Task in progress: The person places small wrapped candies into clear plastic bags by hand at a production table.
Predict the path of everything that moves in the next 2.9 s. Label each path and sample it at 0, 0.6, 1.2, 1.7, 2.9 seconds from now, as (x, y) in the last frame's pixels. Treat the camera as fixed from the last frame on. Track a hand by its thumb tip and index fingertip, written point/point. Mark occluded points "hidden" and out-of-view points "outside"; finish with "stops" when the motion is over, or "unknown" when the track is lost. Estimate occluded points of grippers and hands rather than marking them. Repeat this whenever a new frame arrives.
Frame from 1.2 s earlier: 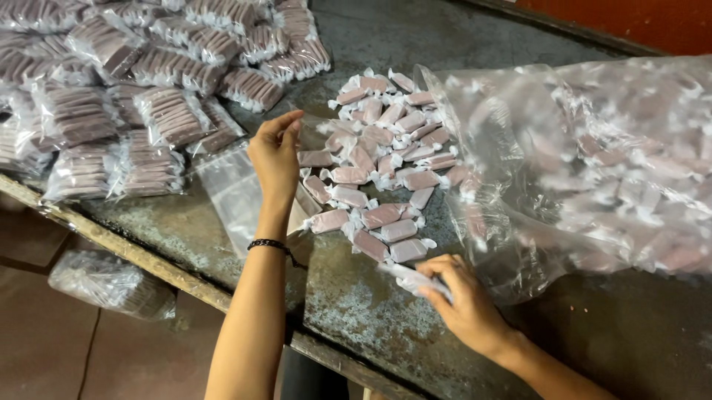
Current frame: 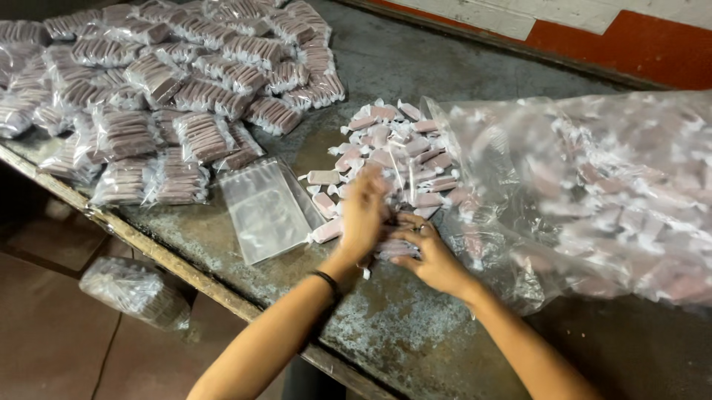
small stack of wrapped candies: (397, 249) (403, 249) (402, 234) (406, 232) (397, 241)
small empty clear plastic bag: (265, 211) (265, 211) (265, 211) (265, 211) (333, 112)
left hand: (377, 189)/(381, 171) (380, 182)/(396, 175) (358, 177)/(380, 173) (392, 219)/(395, 192) (314, 149)/(327, 127)
right hand: (389, 266)/(387, 241) (394, 268)/(394, 231) (401, 256)/(398, 222) (395, 254)/(404, 216) (396, 258)/(404, 236)

